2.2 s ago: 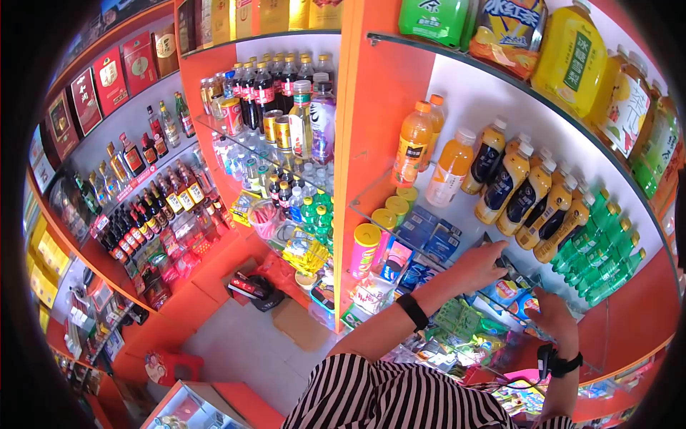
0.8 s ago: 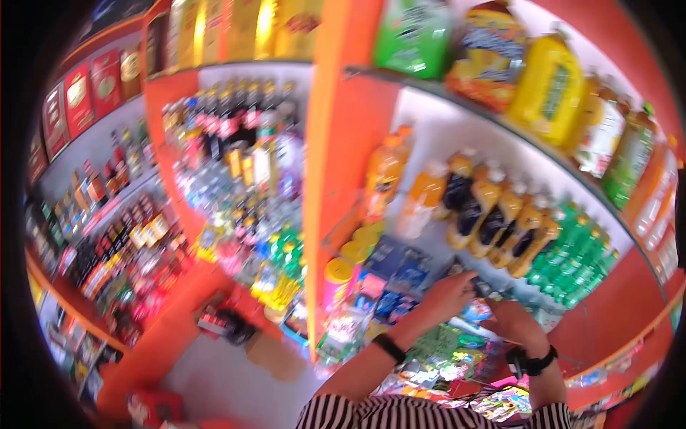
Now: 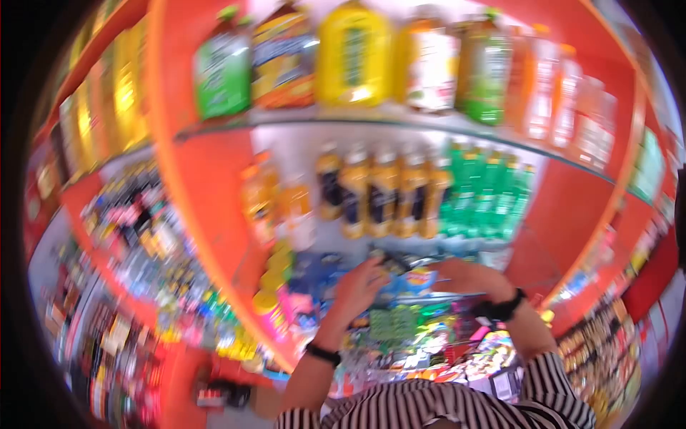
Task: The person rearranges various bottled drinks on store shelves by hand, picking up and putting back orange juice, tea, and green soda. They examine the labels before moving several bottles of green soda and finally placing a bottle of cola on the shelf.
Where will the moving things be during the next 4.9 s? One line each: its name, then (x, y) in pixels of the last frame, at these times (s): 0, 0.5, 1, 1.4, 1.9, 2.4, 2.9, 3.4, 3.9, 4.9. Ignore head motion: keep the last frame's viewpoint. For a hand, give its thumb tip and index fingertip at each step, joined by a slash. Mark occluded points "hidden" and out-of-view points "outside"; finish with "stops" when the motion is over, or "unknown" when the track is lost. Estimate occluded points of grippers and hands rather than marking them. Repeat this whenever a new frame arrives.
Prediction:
green Sprite bottle with yellow cap: (518, 204) (518, 204) (518, 204) (518, 204) (518, 204) (518, 204) (518, 202) (520, 202) (517, 202) (532, 200)
left hand: (385, 279)/(379, 259) (391, 278)/(384, 259) (396, 279)/(390, 261) (380, 262)/(373, 244) (382, 233)/(374, 213) (471, 245)/(470, 229) (494, 241)/(483, 221) (492, 241)/(479, 221) (502, 238)/(481, 217) (498, 236)/(481, 212)
right hand: (431, 292)/(429, 271) (443, 290)/(436, 274) (441, 289)/(447, 287) (439, 278)/(430, 257) (436, 260)/(430, 236) (502, 247)/(505, 236) (514, 218)/(519, 216) (510, 218)/(511, 206) (508, 224)/(509, 208) (523, 219)/(523, 213)

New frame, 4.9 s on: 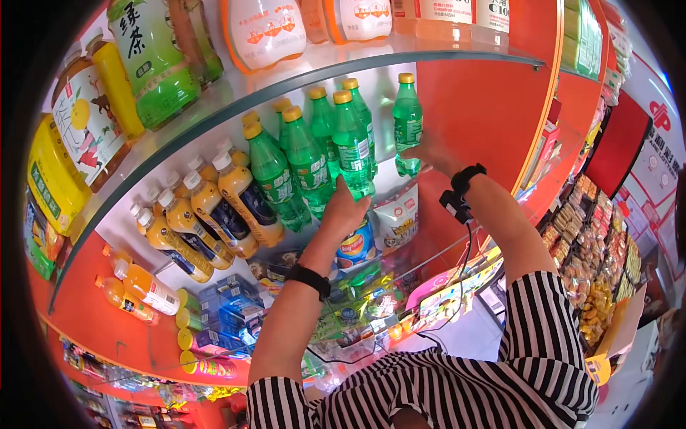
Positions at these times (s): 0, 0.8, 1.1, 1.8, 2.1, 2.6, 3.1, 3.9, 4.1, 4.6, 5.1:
left hand: (368, 198)/(334, 174) (378, 196)/(347, 175) (385, 215)/(352, 190) (473, 425)/outside outside/(421, 399) (316, 269)/(317, 253) (328, 268)/(327, 254) (334, 274)/(333, 257) stops

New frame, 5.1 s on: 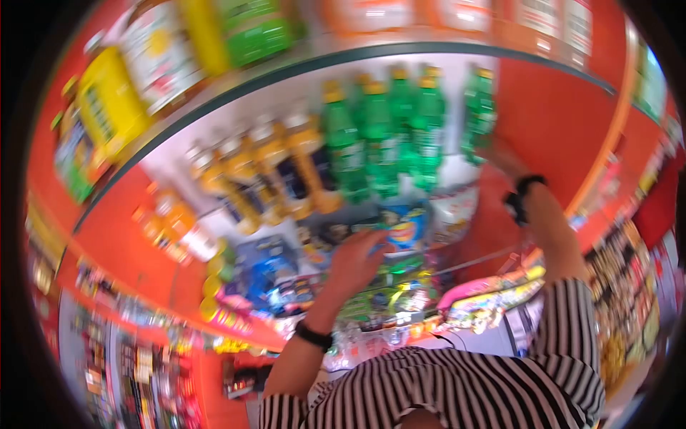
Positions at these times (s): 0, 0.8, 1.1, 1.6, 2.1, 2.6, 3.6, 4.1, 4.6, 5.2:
left hand: (386, 251)/(387, 235) (391, 253)/(390, 240) (397, 243)/(397, 226) (394, 199)/(396, 177) (366, 181)/(373, 164) (384, 125)/(384, 105) (435, 71)/(431, 65) (457, 84)/(453, 75) (510, 97)/(510, 88) (508, 96)/(508, 89)
right hand: (476, 151)/(473, 138) (469, 225)/(471, 204) (463, 216)/(471, 197) (455, 221)/(458, 203) (460, 220)/(459, 204) (457, 231)/(463, 215) (469, 230)/(475, 219) (469, 230)/(474, 218) stops

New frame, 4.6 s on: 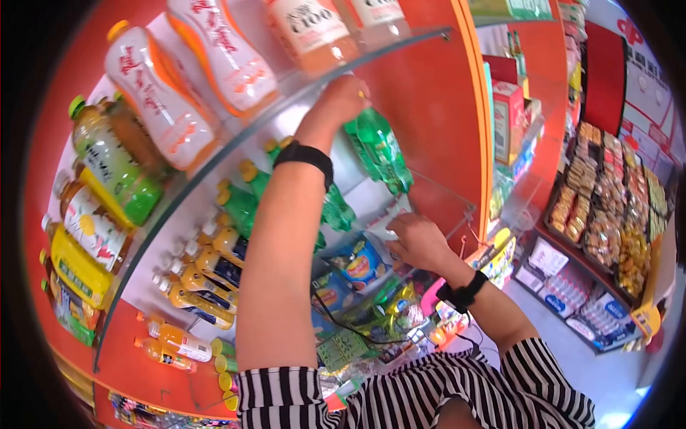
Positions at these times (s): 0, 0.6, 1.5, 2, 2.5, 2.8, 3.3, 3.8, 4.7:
green Sprite bottle with yellow cap: (336, 206) (336, 206) (336, 206) (336, 206) (336, 206) (316, 193) (362, 176) (398, 153) (402, 150)
left hand: (368, 106)/(366, 98) (370, 104)/(368, 97) (358, 106)/(367, 98) (355, 104)/(361, 88) (305, 128)/(300, 115) (299, 145)/(291, 140) (346, 124)/(342, 116) (390, 99)/(370, 99) (395, 100)/(375, 101)
right hand: (392, 243)/(395, 231) (393, 241)/(393, 227) (392, 241)/(393, 227) (393, 241)/(392, 227) (391, 243)/(392, 232) (393, 243)/(393, 232) (392, 237)/(396, 211) (401, 222)/(419, 189) (410, 210)/(427, 175)

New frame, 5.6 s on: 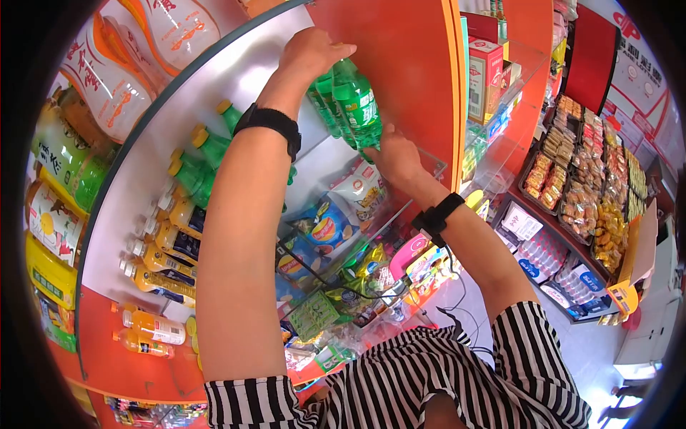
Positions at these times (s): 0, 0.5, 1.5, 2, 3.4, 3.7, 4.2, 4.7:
green Sprite bottle with yellow cap: (217, 153) (217, 153) (240, 181) (302, 154) (390, 110) (389, 109) stops
green Sprite bottle with yellow cap: (233, 120) (233, 120) (233, 120) (233, 120) (233, 120) (233, 120) (233, 120) (254, 150)
left hand: (354, 51)/(328, 57) (358, 46)/(336, 54) (214, 136)/(208, 132) (276, 97)/(270, 93) (390, 54)/(376, 41) (377, 57)/(365, 35) (230, 87)/(226, 78) (234, 100)/(227, 93)
right hand: (368, 152)/(387, 137) (371, 146)/(389, 129) (387, 159)/(391, 137) (372, 181)/(384, 153) (394, 166)/(415, 135) (393, 167)/(415, 137) (392, 175)/(411, 149) (360, 193)/(361, 183)

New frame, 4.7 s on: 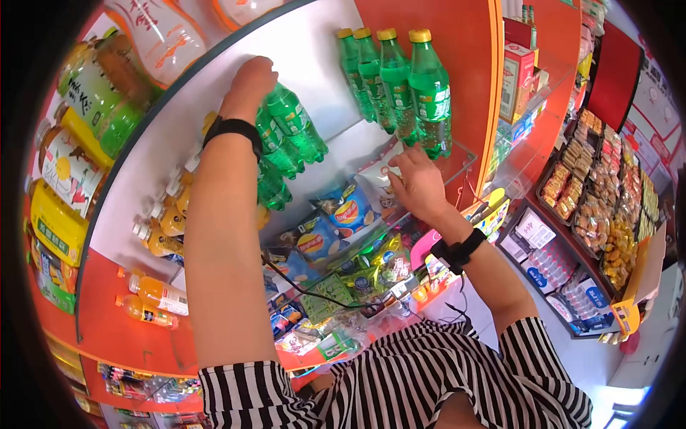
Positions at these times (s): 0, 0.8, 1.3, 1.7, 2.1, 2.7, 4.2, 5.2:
green Sprite bottle with yellow cap: (294, 120) (338, 94) (338, 93) (338, 92) (325, 94) stops
green Sprite bottle with yellow cap: (275, 143) (275, 143) (275, 143) (275, 143) (275, 143) (269, 138) (341, 106) (341, 105)
green Sprite bottle with yellow cap: (268, 184) (268, 184) (268, 184) (268, 184) (268, 184) (268, 184) (268, 184) (256, 168)
left hand: (273, 73)/(267, 66) (317, 54)/(313, 47) (318, 53)/(312, 45) (319, 53)/(314, 44) (294, 58)/(290, 43) (248, 98)/(245, 90) (319, 59)/(325, 41) (234, 117)/(231, 111)

